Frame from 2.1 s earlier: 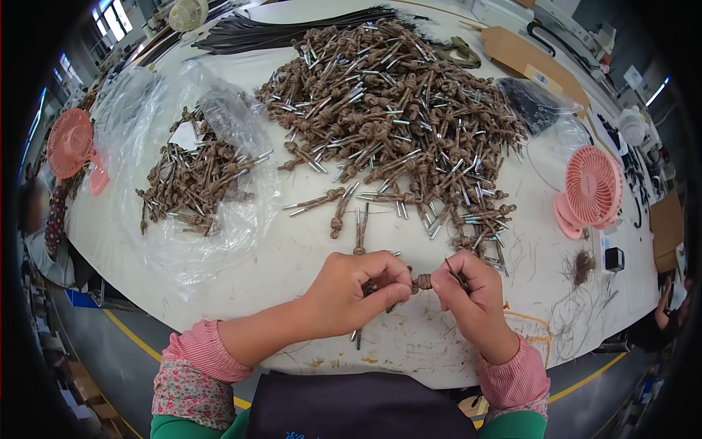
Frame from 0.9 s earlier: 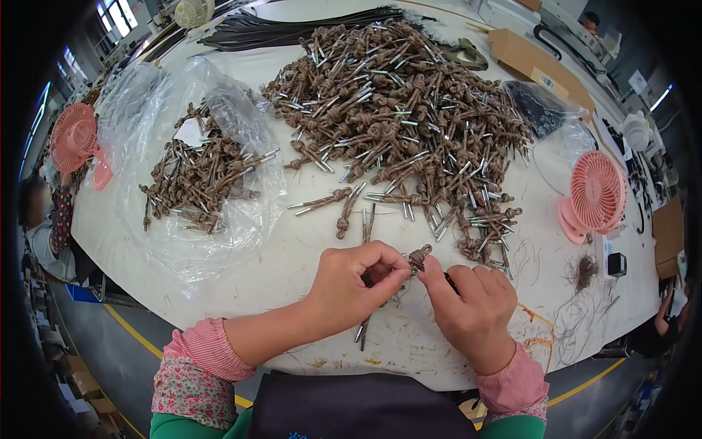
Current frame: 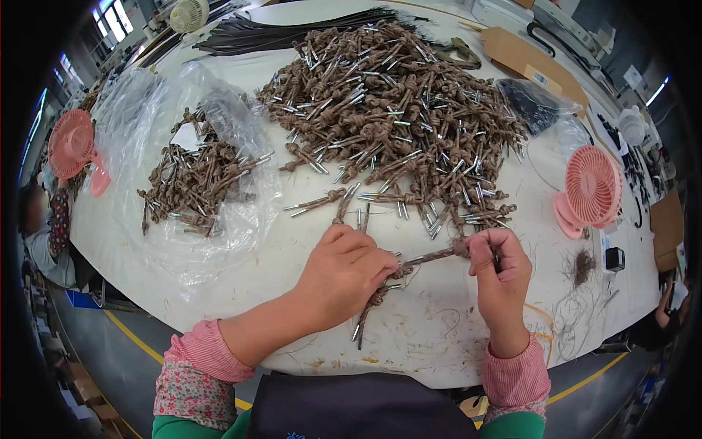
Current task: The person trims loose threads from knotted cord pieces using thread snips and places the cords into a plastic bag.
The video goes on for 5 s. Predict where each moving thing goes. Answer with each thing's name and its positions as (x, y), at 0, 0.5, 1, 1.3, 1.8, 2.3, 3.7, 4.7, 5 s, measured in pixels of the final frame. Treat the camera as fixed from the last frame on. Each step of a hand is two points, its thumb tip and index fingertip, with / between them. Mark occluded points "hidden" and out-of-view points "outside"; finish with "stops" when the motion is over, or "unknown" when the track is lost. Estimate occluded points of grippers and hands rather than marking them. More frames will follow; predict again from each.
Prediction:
black thread snips: (495, 258) (496, 253) (472, 267) (422, 284) (459, 278) (457, 268) (459, 268) (438, 278) (454, 274)
brown knotted cord with metal tips: (439, 255) (439, 267) (424, 272) hidden hidden hidden hidden hidden hidden
brown knotted cord with metal tips: hidden hidden hidden hidden (415, 279) (415, 276) (408, 266) (407, 263) (418, 270)
left hand: (390, 274)/(396, 267) (401, 294)/(406, 275) (398, 283)/(414, 259) (218, 163)/(262, 137) (401, 292)/(415, 269) (412, 300)/(418, 266) (399, 281)/(401, 275) (399, 275)/(395, 270) (403, 282)/(401, 272)
right hand: (475, 239)/(478, 244) (477, 252)/(473, 252) (461, 260)/(456, 256) (419, 286)/(416, 259) (436, 278)/(439, 283) (438, 270)/(436, 285) (436, 271)/(446, 254) (435, 279)/(430, 264) (430, 273)/(436, 255)

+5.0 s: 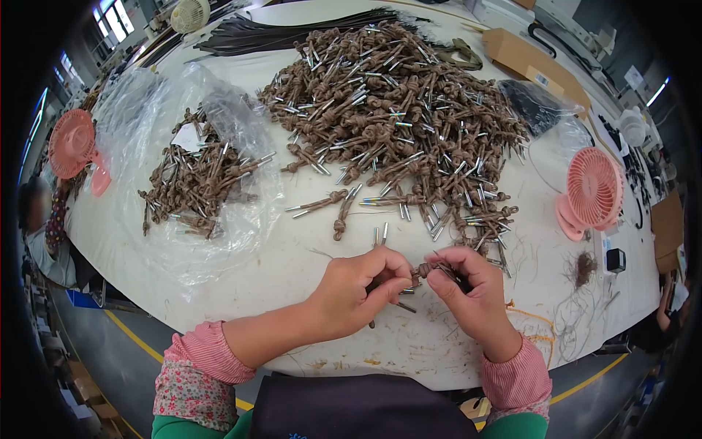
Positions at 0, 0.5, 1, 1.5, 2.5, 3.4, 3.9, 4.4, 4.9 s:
black thread snips: (456, 277) (486, 254) (461, 282) (461, 282) (437, 273) (465, 267) (472, 272) (464, 270) (474, 273)
brown knotted cord with metal tips: (420, 272) (440, 259) (424, 279) (422, 286) (410, 256) (421, 273) (432, 257) (435, 263) (425, 274)
left hand: (405, 284)/(403, 275) (392, 268)/(394, 257) (414, 296)/(422, 268) (406, 293)/(407, 283) (401, 270)/(399, 267) (403, 274)/(399, 271) (403, 284)/(404, 280) (409, 297)/(407, 294) (373, 233)/(381, 212)
right hand: (432, 276)/(438, 257) (470, 253)/(468, 257) (436, 273)/(448, 289) (432, 283)/(446, 289) (435, 276)/(428, 259) (442, 269)/(444, 268) (453, 264)/(463, 258) (453, 267)/(461, 263) (451, 263)/(459, 274)

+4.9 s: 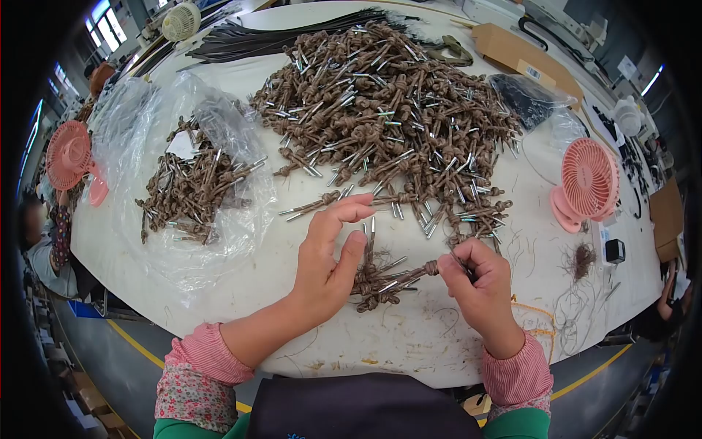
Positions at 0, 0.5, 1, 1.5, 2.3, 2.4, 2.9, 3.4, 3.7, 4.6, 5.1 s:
black thread snips: (467, 269) (447, 287) (457, 286) (453, 270) (451, 267) (457, 262) (479, 247) (456, 259) (452, 259) (445, 275) (433, 280)
brown knotted cord with metal tips: (418, 272) (408, 299) (415, 301) (401, 273) (401, 268) (408, 276) (429, 268) (412, 278) (412, 276) (398, 269) (396, 259)
left hand: (363, 233)/(370, 211) (400, 294)/(405, 285) (404, 306)/(412, 293) (397, 277)/(393, 274) (393, 273)/(392, 268) (396, 278)/(397, 272) (384, 264)/(390, 253) (403, 294)/(404, 281) (402, 293)/(401, 279) (393, 267)/(406, 228) (388, 264)/(391, 239)
right hand: (443, 260)/(452, 271) (427, 291)/(435, 287) (432, 289)/(441, 288) (426, 277)/(442, 247) (423, 270)/(435, 250) (435, 264)/(442, 244) (463, 243)/(454, 247) (439, 265)/(427, 260) (436, 263)/(424, 259) (428, 281)/(429, 251) (416, 283)/(420, 259)

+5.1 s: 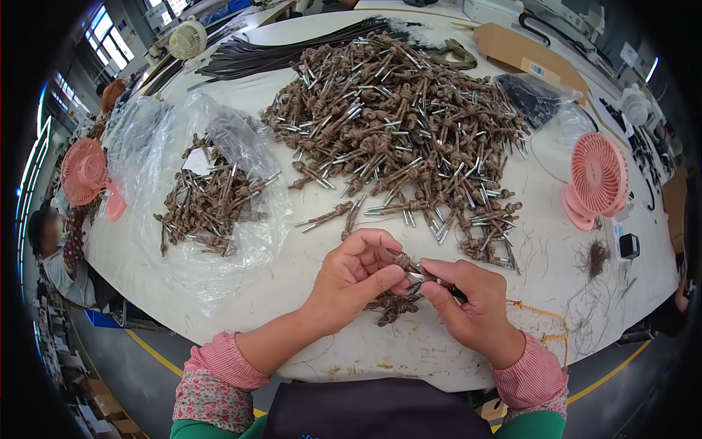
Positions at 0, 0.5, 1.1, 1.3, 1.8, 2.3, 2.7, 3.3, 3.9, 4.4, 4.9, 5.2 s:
black thread snips: (442, 284) (436, 280) (457, 278) (441, 282) (451, 280) (448, 296) (454, 282) (442, 283) (420, 288) (457, 277) (421, 283) (418, 282)
brown knotted cord with metal tips: (406, 266) (404, 266) (414, 267) (406, 266) (412, 269) (422, 285) (424, 290) (408, 295) (405, 300) (407, 286) (410, 291) (407, 296)
left hand: (398, 271)/(400, 246) (399, 271)/(401, 252) (398, 270)/(400, 252) (401, 271)/(401, 253) (402, 272)/(402, 256) (409, 278)/(403, 275) (406, 271)/(397, 271) (391, 259)/(390, 269) (394, 264)/(397, 273) (386, 249)/(391, 257) (391, 258)/(391, 263) (394, 260)/(395, 266)
right hand: (426, 288)/(428, 265) (429, 285)/(429, 265) (438, 280)/(438, 261) (431, 285)/(432, 266) (434, 284)/(436, 263) (428, 302)/(430, 278) (430, 282)/(437, 278) (425, 291)/(425, 267) (422, 295)/(415, 275) (438, 281)/(437, 258) (428, 289)/(423, 268) (426, 290)/(421, 271)

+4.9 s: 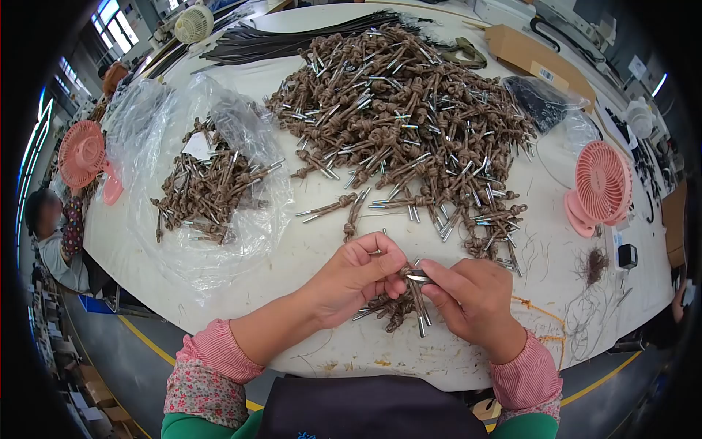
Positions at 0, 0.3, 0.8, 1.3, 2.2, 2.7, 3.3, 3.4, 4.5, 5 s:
black thread snips: (427, 280) (423, 279) (420, 284) (455, 281) (442, 295) (431, 302) (460, 286) (449, 291) (484, 264) (474, 265)
brown knotted cord with metal tips: (415, 288) (412, 293) (409, 299) (413, 292) (377, 239) hidden hidden hidden hidden hidden
left hand: (397, 254)/(397, 258) (400, 255)/(400, 262) (403, 262)/(405, 272) (401, 256)/(399, 265) (372, 231)/(382, 211) (250, 166)/(257, 152) (415, 297)/(426, 277) (416, 294)/(421, 275) (416, 304)/(408, 291) (422, 294)/(426, 279)
right hand: (433, 287)/(429, 265) (430, 287)/(428, 268) (429, 291)/(426, 273) (430, 290)/(443, 254) (421, 299)/(421, 288) (420, 318)/(418, 288) (439, 293)/(438, 283) (435, 297)/(433, 289) (466, 264)/(466, 272) (456, 266)/(460, 277)

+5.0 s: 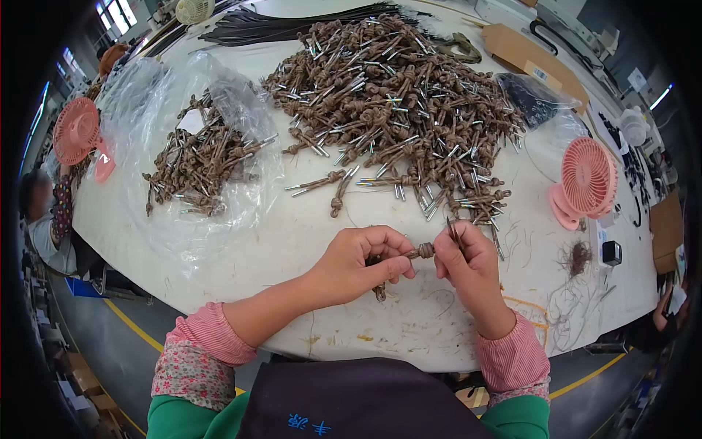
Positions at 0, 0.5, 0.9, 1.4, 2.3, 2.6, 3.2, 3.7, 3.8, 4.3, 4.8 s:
black thread snips: (456, 239) (449, 241) (454, 238) (421, 246) (448, 254) (452, 258) (439, 262) (435, 251) (417, 247) (411, 242) (409, 240)
brown knotted cord with metal tips: (418, 252) (419, 255) (413, 268) (400, 244) (405, 253) (407, 262) (410, 266) (399, 237) stops
left hand: (406, 267)/(410, 253) (401, 260)/(409, 253) (409, 271)/(406, 266) (397, 242)/(393, 240) (401, 242)/(399, 242) (406, 256)/(406, 253) (406, 268)/(409, 267) (395, 240)/(393, 240) stops
right hand: (439, 238)/(443, 250) (436, 244)/(432, 261) (440, 240)/(437, 257) (424, 257)/(429, 232) (428, 258)/(430, 227) (430, 255)/(430, 244) (420, 261)/(429, 258) (421, 258)/(435, 227) (418, 258)/(424, 234) (417, 252)/(420, 236) (416, 253)/(418, 234)

